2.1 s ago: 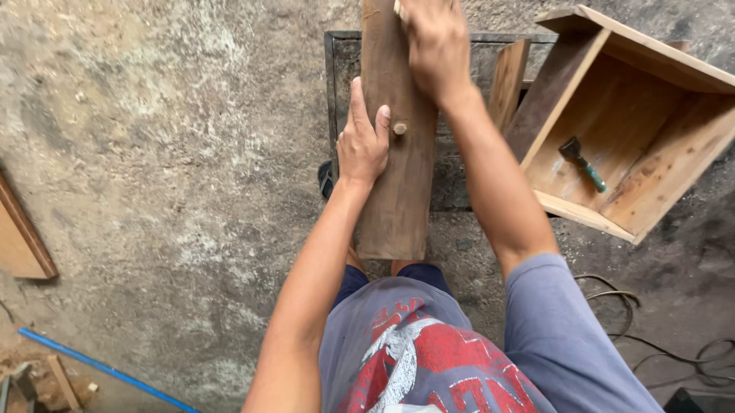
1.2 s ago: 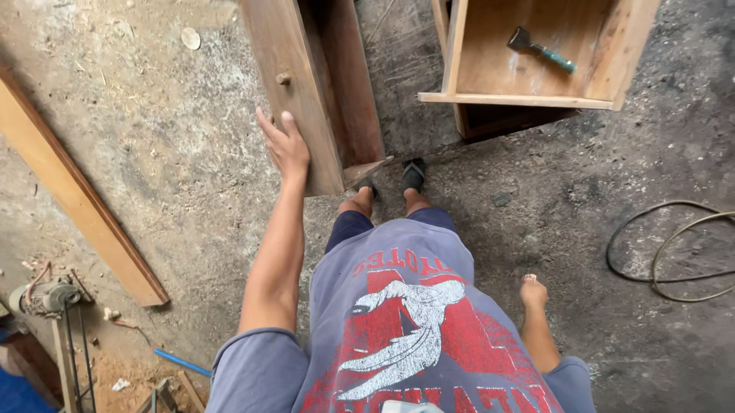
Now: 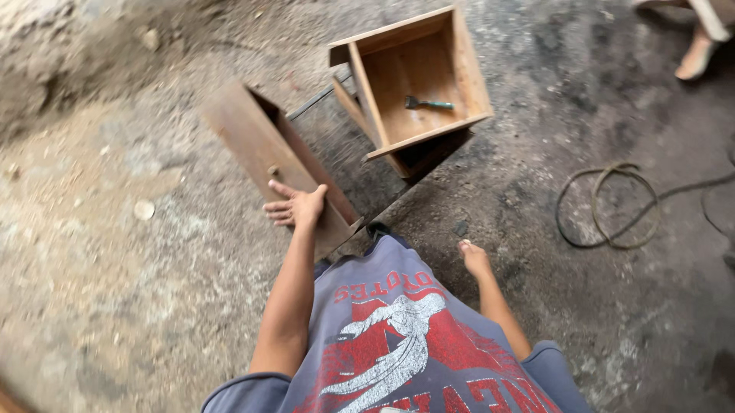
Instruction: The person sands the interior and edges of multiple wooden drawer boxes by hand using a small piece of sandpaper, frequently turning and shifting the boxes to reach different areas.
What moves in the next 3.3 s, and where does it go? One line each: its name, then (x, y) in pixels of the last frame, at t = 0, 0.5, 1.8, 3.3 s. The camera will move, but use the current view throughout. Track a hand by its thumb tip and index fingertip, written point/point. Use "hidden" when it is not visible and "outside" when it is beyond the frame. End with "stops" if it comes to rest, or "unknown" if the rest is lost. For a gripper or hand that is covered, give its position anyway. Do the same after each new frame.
dark wooden drawer with knob: (281, 166) (312, 137) (197, 273) (286, 247)
small piece of sandpaper: (464, 243) (466, 301) (435, 260) (383, 267)
left hand: (325, 186)/(266, 185) (335, 145)/(278, 144) (201, 307)/(137, 280) (250, 271)/(300, 233)
right hand: (461, 238)/(460, 237) (465, 294)/(457, 302) (433, 259)/(431, 258) (380, 270)/(378, 270)

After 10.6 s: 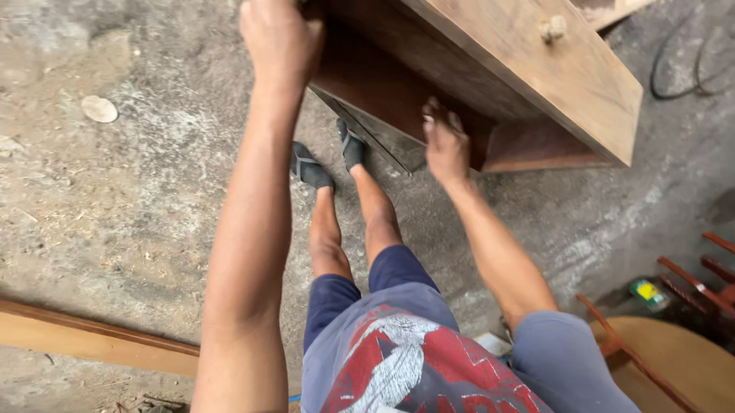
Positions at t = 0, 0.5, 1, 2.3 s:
dark wooden drawer with knob: (473, 75) (483, 86) (491, 96) (474, 90)
small piece of sandpaper: (432, 112) (426, 102) (475, 140) hidden
right hand: (418, 116)/(413, 101) (428, 109)/(423, 92) (459, 142)/(459, 124) (370, 88)/(362, 77)

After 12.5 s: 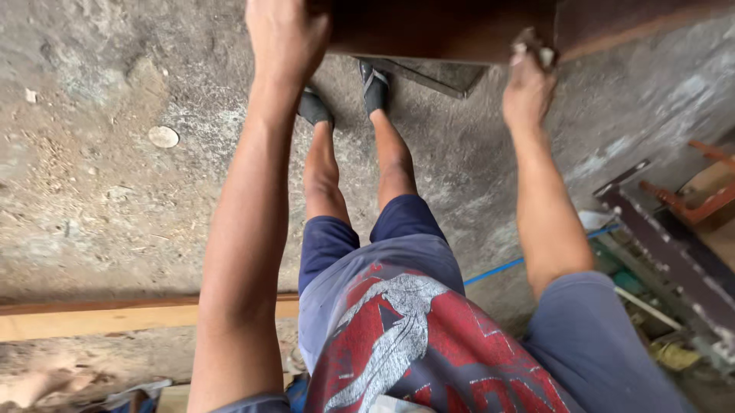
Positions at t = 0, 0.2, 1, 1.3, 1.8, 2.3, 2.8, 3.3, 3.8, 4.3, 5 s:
small piece of sandpaper: (534, 49) (527, 61) (500, 110) (511, 119) (508, 129) (519, 141) hidden hidden hidden hidden hidden
right hand: (495, 59)/(487, 56) (421, 64)/(414, 60) (503, 125)/(499, 100) (501, 133)/(494, 116) (505, 135)/(501, 113) (523, 145)/(508, 125) (490, 51)/(486, 54) (493, 44)/(482, 54) (480, 37)/(477, 36) (463, 43)/(463, 39) (469, 55)/(472, 50)

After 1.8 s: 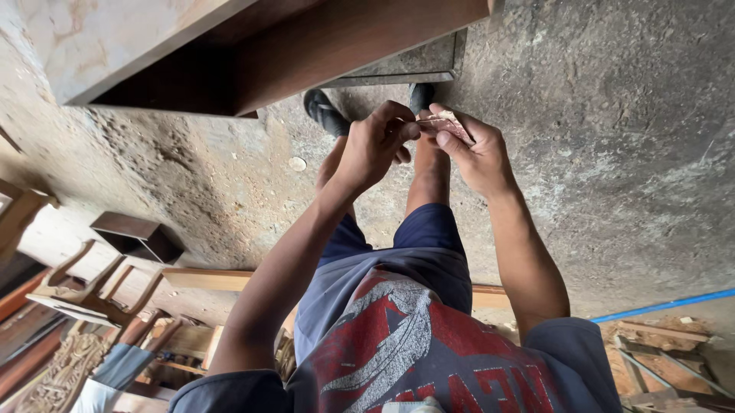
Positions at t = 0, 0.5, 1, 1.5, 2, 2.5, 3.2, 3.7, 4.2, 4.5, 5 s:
dark wooden drawer with knob: (235, 52) (235, 52) (288, 40) (311, 36) (300, 42) (285, 25) (284, 26) (269, 27) stops
small piece of sandpaper: (446, 126) (432, 145) hidden hidden hidden hidden hidden hidden hidden hidden hidden
left hand: (415, 126)/(411, 124) (407, 129)/(399, 121) (373, 73)/(377, 41) (383, 69)/(385, 36) (380, 70)/(386, 37) (375, 68)/(381, 33) (371, 66)/(378, 29) (369, 75)/(375, 35) (375, 74)/(377, 31) (376, 76)/(376, 42) (375, 67)/(378, 36)
right hand: (440, 135)/(434, 110) (422, 153)/(413, 132) (436, 34)/(445, 33) (465, 10)/(465, 25) (465, 3)/(466, 2) (436, 25)/(442, 18) (437, 39)/(450, 27) (457, 33)/(461, 17) (464, 35)/(472, 36) (455, 52)/(460, 37) (423, 52)/(421, 25)

